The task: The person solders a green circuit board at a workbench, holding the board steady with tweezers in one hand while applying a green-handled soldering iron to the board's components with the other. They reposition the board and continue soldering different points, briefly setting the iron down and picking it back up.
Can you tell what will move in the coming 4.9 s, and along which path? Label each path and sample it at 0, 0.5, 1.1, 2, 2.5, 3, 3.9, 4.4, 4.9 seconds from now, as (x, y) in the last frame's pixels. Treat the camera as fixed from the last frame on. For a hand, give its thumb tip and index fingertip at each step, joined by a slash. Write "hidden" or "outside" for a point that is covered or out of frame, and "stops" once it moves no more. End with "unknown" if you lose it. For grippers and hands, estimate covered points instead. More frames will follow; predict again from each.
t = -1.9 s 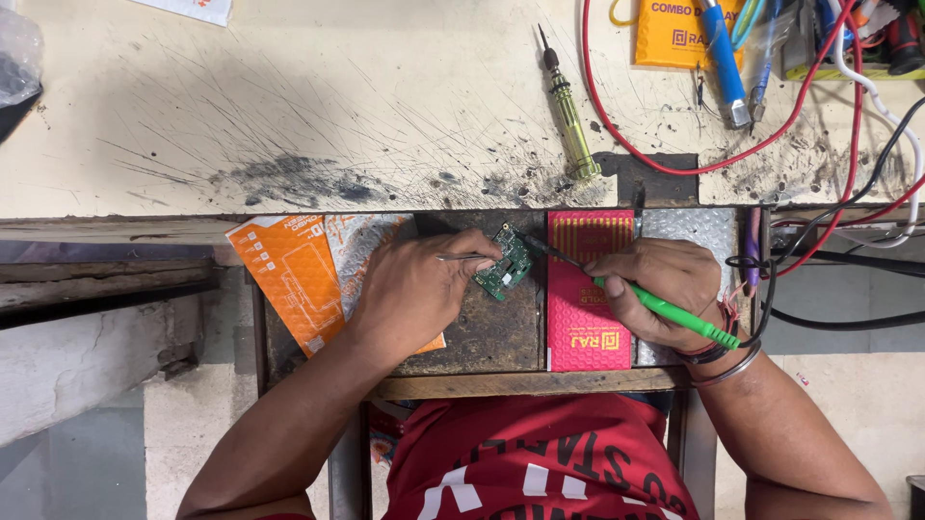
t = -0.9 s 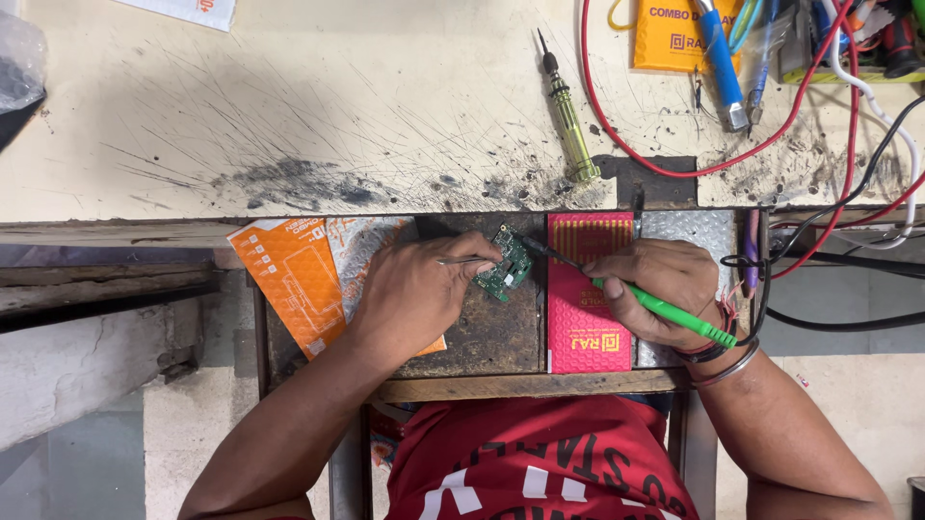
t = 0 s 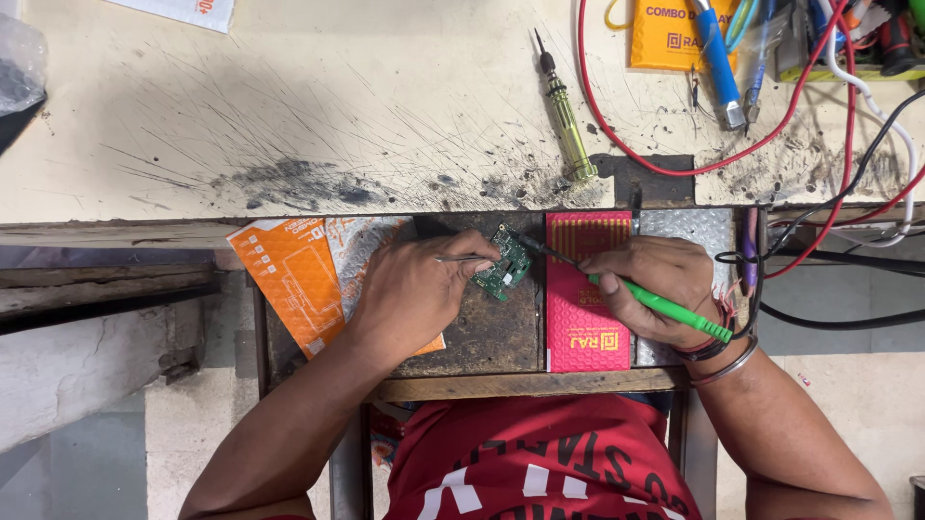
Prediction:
green-handled soldering iron: (639, 293) (641, 294) (639, 292) (643, 289) (622, 274) (617, 267) (622, 266) (646, 285) (653, 288)
metal tweezers: (461, 257) (463, 258) (464, 258) (463, 257) (454, 245) (445, 242) (448, 246) (451, 258) (456, 263)
left hand: (472, 263)/(487, 255) (480, 263)/(487, 256) (480, 264)/(488, 255) (479, 261)/(485, 254) (475, 255)/(479, 241) (472, 252)/(474, 242) (472, 247)/(478, 242) (468, 262)/(483, 254) (467, 263)/(487, 257)
right hand: (600, 272)/(595, 271) (603, 271)/(598, 270) (604, 272)/(598, 271) (604, 269)/(599, 269) (588, 262)/(584, 258) (590, 257)/(582, 253) (592, 256)/(587, 254) (608, 266)/(602, 268) (613, 268)/(605, 270)

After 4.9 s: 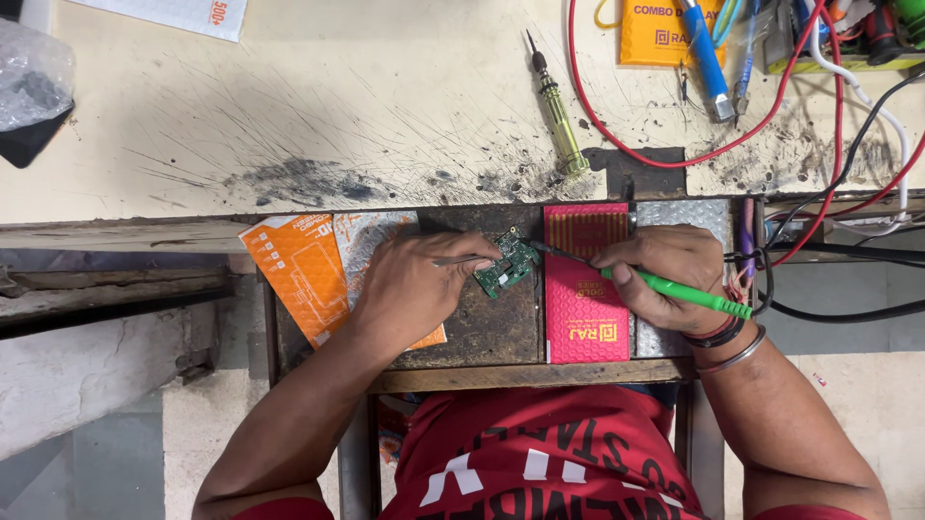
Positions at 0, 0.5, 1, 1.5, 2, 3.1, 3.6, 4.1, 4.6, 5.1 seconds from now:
green-handled soldering iron: (653, 282) (653, 281) (665, 280) (703, 268) (682, 244) (619, 268) (554, 220) (472, 163) (485, 76) (476, 3)
green circuit board: (507, 266) (507, 266) (509, 265) (508, 262) (507, 263) (507, 263) (507, 263) (507, 263) (498, 270) (592, 168)
metal tweezers: (460, 260) (459, 259) (463, 261) (452, 254) (269, 269) (418, 117) stops
left hand: (471, 260)/(490, 254) (469, 263)/(490, 255) (468, 262)/(492, 255) (478, 248)/(492, 242) (334, 235)/(335, 210) (591, 311)/(617, 246) (543, 261)/(554, 225) (485, 215)/(493, 175) (509, 133)/(509, 87) (502, 58)/outside
right hand: (614, 263)/(606, 265) (615, 262)/(607, 265) (630, 264)/(622, 265) (685, 253)/(662, 247) (667, 228)/(646, 218) (575, 277)/(603, 255) (572, 285)/(589, 238) (548, 268)/(550, 238) (513, 294)/(496, 242) (608, 170)/(606, 147)

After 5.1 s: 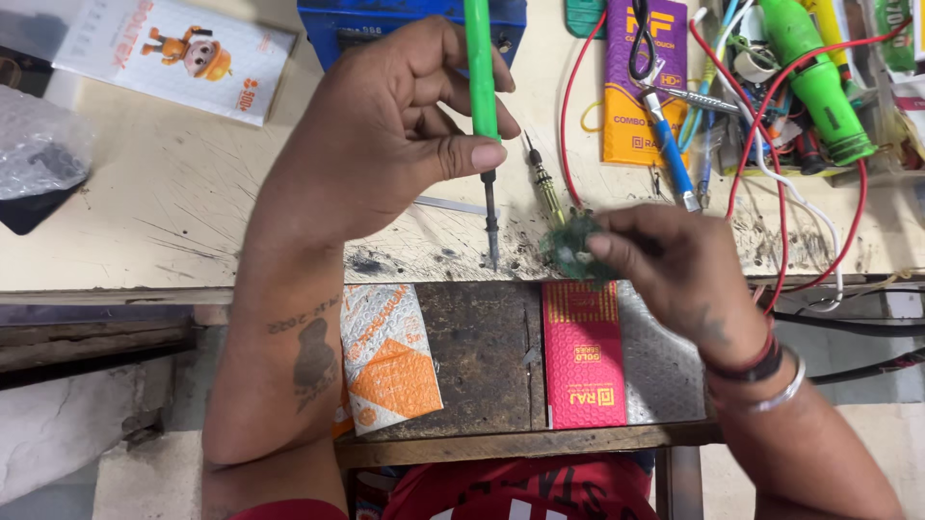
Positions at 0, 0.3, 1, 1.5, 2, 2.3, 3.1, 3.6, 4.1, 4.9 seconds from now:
green-handled soldering iron: (484, 108) (481, 111) (495, 95) (492, 76) (480, 72) (493, 68) (478, 84) (459, 100) (450, 113) (465, 120)
green circuit board: (581, 248) (527, 191) hidden hidden (502, 200) (502, 200) (502, 200) (502, 200) (505, 218) (525, 241)
metal tweezers: (441, 204) (441, 204) (414, 221) (396, 233) (420, 264) (499, 362) (577, 298) (639, 247) (615, 250) (634, 280)
left hand: (505, 154)/(500, 85) (501, 143)/(500, 80) (518, 118)/(511, 60) (509, 104)/(507, 38) (502, 68)/(490, 35) (513, 77)/(508, 29) (507, 109)/(486, 70) (483, 138)/(471, 97) (481, 144)/(473, 114) (494, 171)/(484, 134)
right hand: (590, 245)/(587, 224) (529, 173)/(533, 147) (443, 255)/(467, 194) (447, 235)/(441, 219) (473, 292)/(451, 266) (560, 365)/(552, 339) (612, 387)/(601, 371) (570, 264)/(563, 243) (553, 251)/(534, 230) (569, 278)/(562, 256)

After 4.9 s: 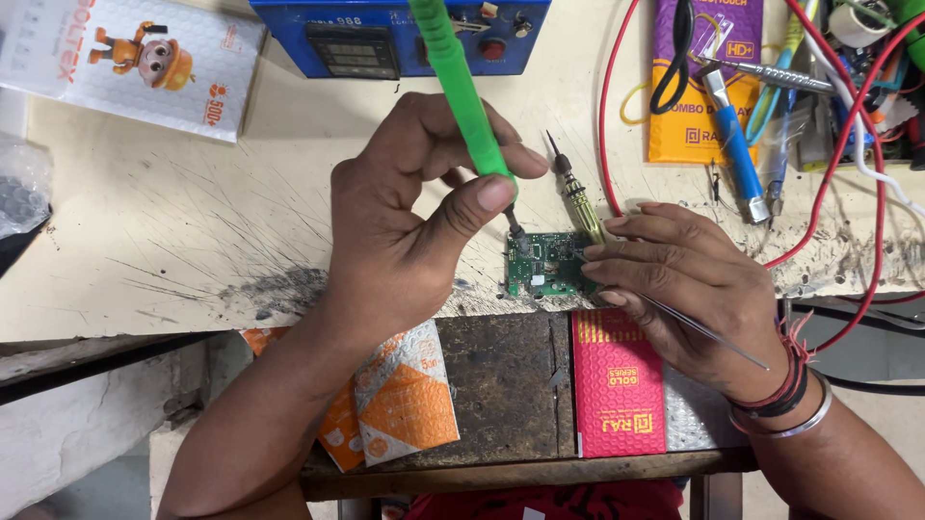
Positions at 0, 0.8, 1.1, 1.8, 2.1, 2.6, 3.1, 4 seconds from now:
green-handled soldering iron: (474, 123) (471, 136) (466, 134) (462, 137) (460, 136) stops
metal tweezers: (685, 321) (675, 277) (673, 278) (668, 281) stops
left hand: (511, 185)/(499, 138) (504, 175)/(491, 144) (499, 175)/(487, 143) (493, 177)/(474, 147) stops

